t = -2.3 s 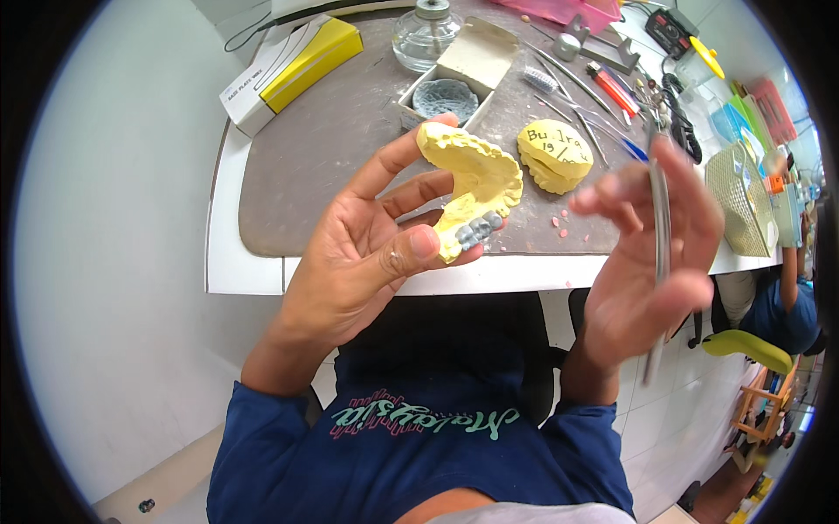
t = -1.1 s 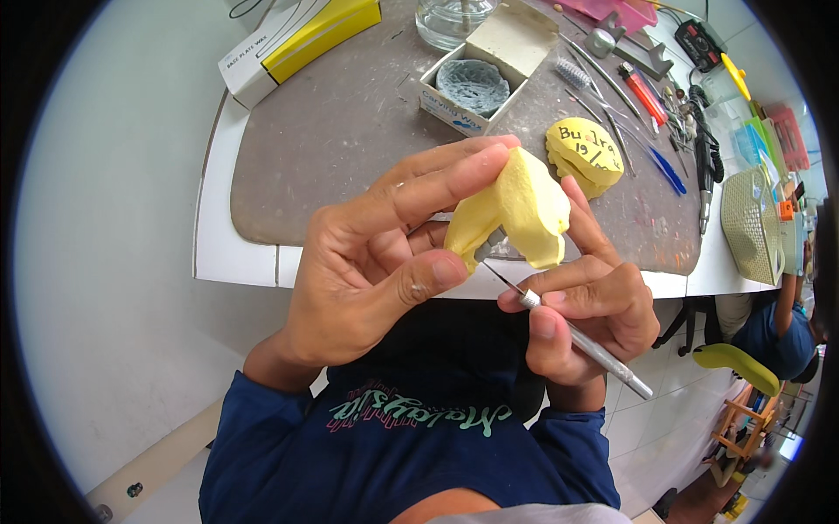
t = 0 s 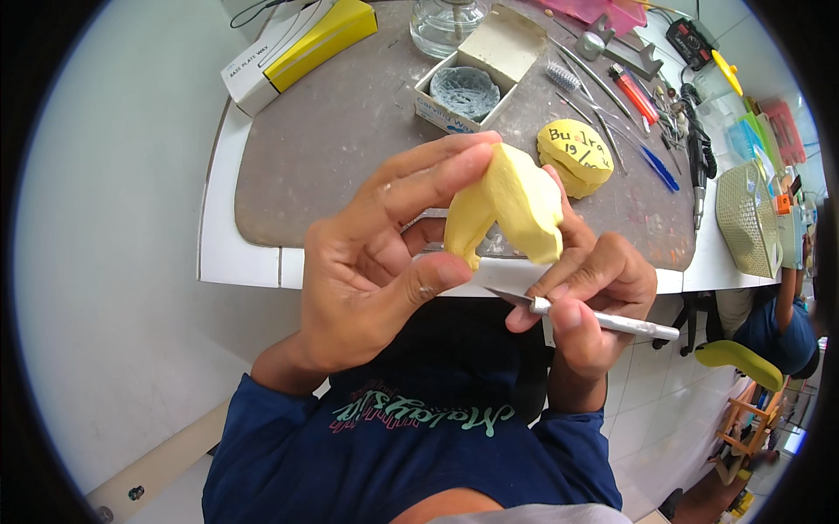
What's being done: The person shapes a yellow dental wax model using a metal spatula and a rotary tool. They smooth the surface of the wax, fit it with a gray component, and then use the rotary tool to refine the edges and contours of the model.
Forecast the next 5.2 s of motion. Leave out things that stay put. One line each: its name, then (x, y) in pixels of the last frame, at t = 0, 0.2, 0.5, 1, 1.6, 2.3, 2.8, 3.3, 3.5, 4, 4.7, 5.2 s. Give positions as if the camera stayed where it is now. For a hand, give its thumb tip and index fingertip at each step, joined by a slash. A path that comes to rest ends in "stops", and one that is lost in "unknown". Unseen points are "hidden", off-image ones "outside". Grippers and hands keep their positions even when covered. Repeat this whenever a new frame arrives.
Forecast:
yellow dental model with gray wax teeth: (507, 207) (473, 179) (469, 173) (473, 173) (475, 175) (471, 174) (463, 171) (466, 174) (473, 191) (484, 201) (477, 200) (459, 191)
metal scalpel: (587, 316) (611, 319) (570, 341) (560, 331) (560, 332) (555, 328) (603, 328) (608, 349) (602, 341) (574, 326) (588, 320) (548, 315)
left hand: (485, 286)/(461, 126) (452, 241)/(422, 107) (448, 227)/(424, 98) (450, 238)/(408, 101) (454, 237)/(410, 103) (444, 234)/(407, 103) (444, 213)/(432, 104) (442, 218)/(426, 108) (460, 253)/(429, 115) (473, 258)/(456, 139) (465, 258)/(445, 130) (469, 236)/(433, 120)
right hand: (559, 302)/(567, 289) (582, 297)/(594, 281) (530, 305)/(549, 291) (518, 294)/(534, 282) (518, 292)/(540, 287) (516, 296)/(533, 285) (545, 276)/(573, 278) (558, 310)/(583, 300) (544, 292)/(580, 285) (521, 288)/(553, 281) (538, 300)/(570, 284) (530, 282)/(538, 269)

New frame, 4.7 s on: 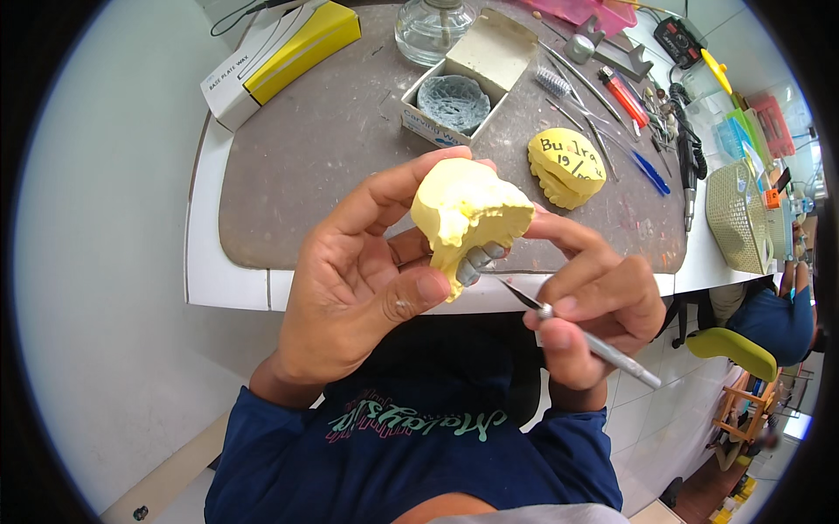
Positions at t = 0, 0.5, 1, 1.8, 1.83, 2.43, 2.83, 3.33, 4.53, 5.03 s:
yellow dental model with gray wax teeth: (468, 220) (449, 211) (462, 229) (475, 245) (475, 245) (472, 237) (461, 221) (471, 233) (403, 200) (397, 202)
metal scalpel: (583, 337) (541, 326) (572, 359) (551, 350) (551, 350) (552, 347) (616, 352) (581, 333) (625, 288) (605, 294)
blue and clear toothbrush: (606, 127) (606, 127) (606, 127) (606, 127) (606, 127) (606, 127) (606, 127) (606, 127) (524, 191) (496, 230)
left hand: (459, 287)/(432, 144) (463, 263)/(420, 133) (491, 302)/(435, 151) (506, 313)/(433, 152) (506, 313)/(432, 152) (505, 309)/(436, 153) (496, 295)/(433, 145) (501, 329)/(460, 166) (438, 257)/(379, 159) (431, 252)/(377, 167)
right hand: (532, 319)/(565, 301) (522, 293)/(530, 281) (514, 325)/(559, 316) (493, 313)/(527, 305) (492, 313)/(526, 305) (501, 314)/(536, 302) (612, 336)/(602, 257) (518, 326)/(555, 288) (582, 250)/(568, 194) (572, 263)/(536, 215)

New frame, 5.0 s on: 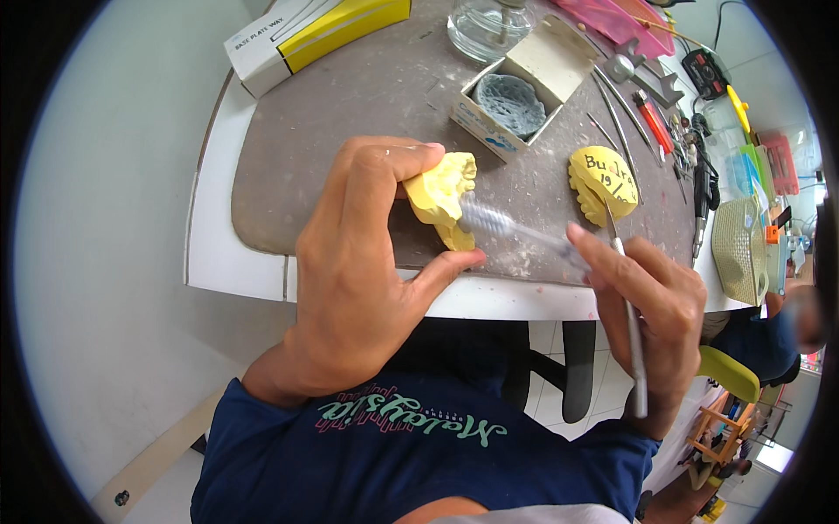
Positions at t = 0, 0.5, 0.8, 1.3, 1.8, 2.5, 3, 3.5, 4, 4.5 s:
yellow dental model with gray wax teeth: (443, 196) (442, 198) (437, 198) (457, 208) (420, 201) (416, 209) (458, 227) (499, 268) (489, 275) (488, 274)
metal scalpel: (631, 314) (652, 297) (651, 300) (659, 331) (624, 304) (700, 266) (700, 308) (591, 364) (577, 369) (577, 367)
blue and clear toothbrush: (544, 241) (569, 212) (568, 211) (565, 289) (523, 224) (659, 160) (668, 169) stops
left hand: (466, 253)/(432, 156) (468, 255)/(425, 157) (463, 256)/(416, 157) (464, 261)/(461, 152) (427, 250)/(408, 158) (419, 279)/(398, 154) (461, 301)/(464, 153) (489, 346)/(515, 257) (472, 343)/(515, 265) (481, 354)/(505, 260)
right hand: (600, 281)/(580, 231) (614, 258)/(611, 200) (604, 269)/(603, 209) (613, 302)/(601, 257) (578, 260)/(563, 210) (670, 217)/(670, 175) (705, 258)/(712, 222) (536, 320)/(596, 315) (521, 333)/(565, 330) (517, 334)/(564, 328)

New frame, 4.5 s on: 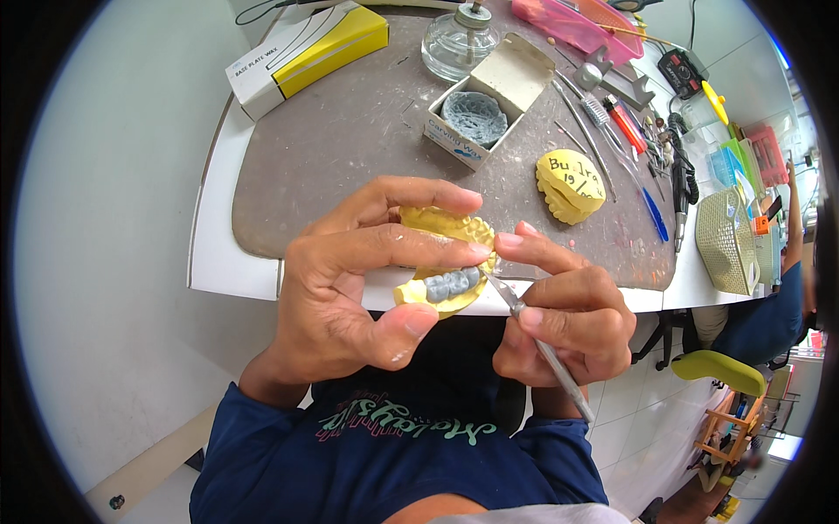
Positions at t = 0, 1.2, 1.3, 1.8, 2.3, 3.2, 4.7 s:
yellow dental model with gray wax teeth: (447, 262) (431, 232) (432, 230) (429, 217) (421, 214) (410, 214) (739, 179)
metal scalpel: (543, 347) (665, 231) (653, 217) (669, 229) (646, 283) (687, 191) (583, 159)
blue and clear toothbrush: (628, 166) (628, 166) (628, 166) (645, 136) (644, 219) (649, 165) (649, 165)
left hand: (441, 327)/(466, 253) (388, 241)/(444, 172) (387, 240)/(444, 172) (387, 228)/(434, 166) (383, 227)/(426, 174) (410, 273)/(404, 176) (306, 254)/(298, 222)
right hand: (484, 320)/(525, 309) (659, 172)/(663, 153) (648, 176)/(650, 158) (663, 176)/(664, 159) (626, 210)/(629, 188) (660, 153)/(662, 137) (740, 184)/(746, 172)

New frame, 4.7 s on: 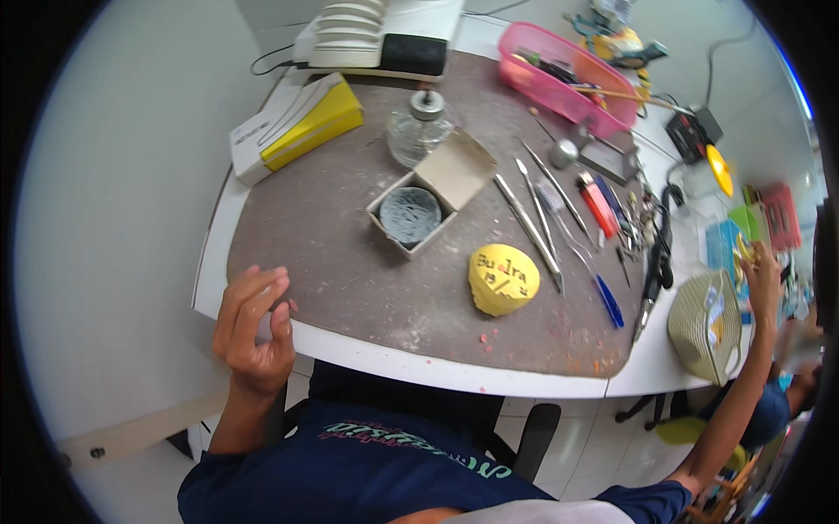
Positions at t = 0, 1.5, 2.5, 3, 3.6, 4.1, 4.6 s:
glass alcohol lamp: (422, 132) (422, 132) (447, 125) (503, 118) stops
metal lamp cap: (564, 153) (529, 79) (472, 76) stops
cream woven plastic basket: (705, 325) (705, 325) (705, 325) (705, 325) (699, 321) (695, 323) (682, 349)
yellow dental casts with paper slip: hidden hidden hidden (728, 345) (728, 345) (728, 345) (707, 368)
left hand: (277, 308)/(278, 279) (406, 202)/(397, 149) (455, 152)/(432, 84) (427, 110)/(426, 75) (446, 231)/(473, 190) (680, 354)/(712, 346) (688, 362)/(712, 359)
right hand: (744, 258)/(753, 244) (533, 98)/(526, 52) (521, 222)/(536, 168) (629, 320)/(639, 287) (727, 324)/(728, 336) (730, 364)/(736, 350) (709, 395)/(726, 378)

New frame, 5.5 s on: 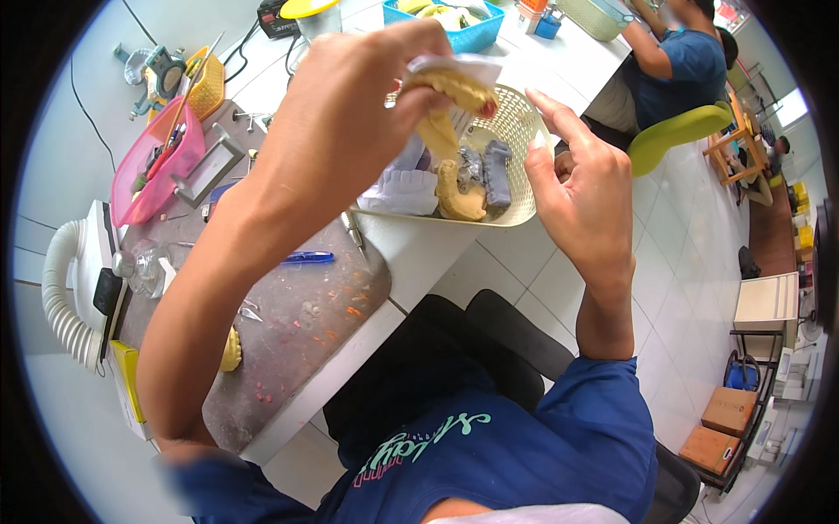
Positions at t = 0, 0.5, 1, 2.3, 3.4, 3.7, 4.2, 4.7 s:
cream woven plastic basket: (452, 160) (451, 128) stops
yellow dental casts with paper slip: (448, 98) (394, 39) (381, 55) (463, 130) (431, 121) stops
yellow dental cast with handwriting: (231, 348) (231, 348) (231, 348) (231, 348) (231, 348) (231, 348) (225, 340) (213, 317)
left hand: (455, 92)/(438, 57) (391, 8)/outside (380, 32)/(352, 3) (476, 85)/(446, 36) (165, 436)/(163, 424) (132, 448)/(127, 435) (122, 403)/(128, 399) (131, 401)/(137, 400)
right hand: (539, 141)/(534, 89) (539, 114)/(525, 96) (459, 120)/(451, 117) (539, 95)/(541, 57) (208, 353)/(174, 349) (220, 356)/(163, 338) (246, 351)/(207, 329) (214, 332)/(201, 288)

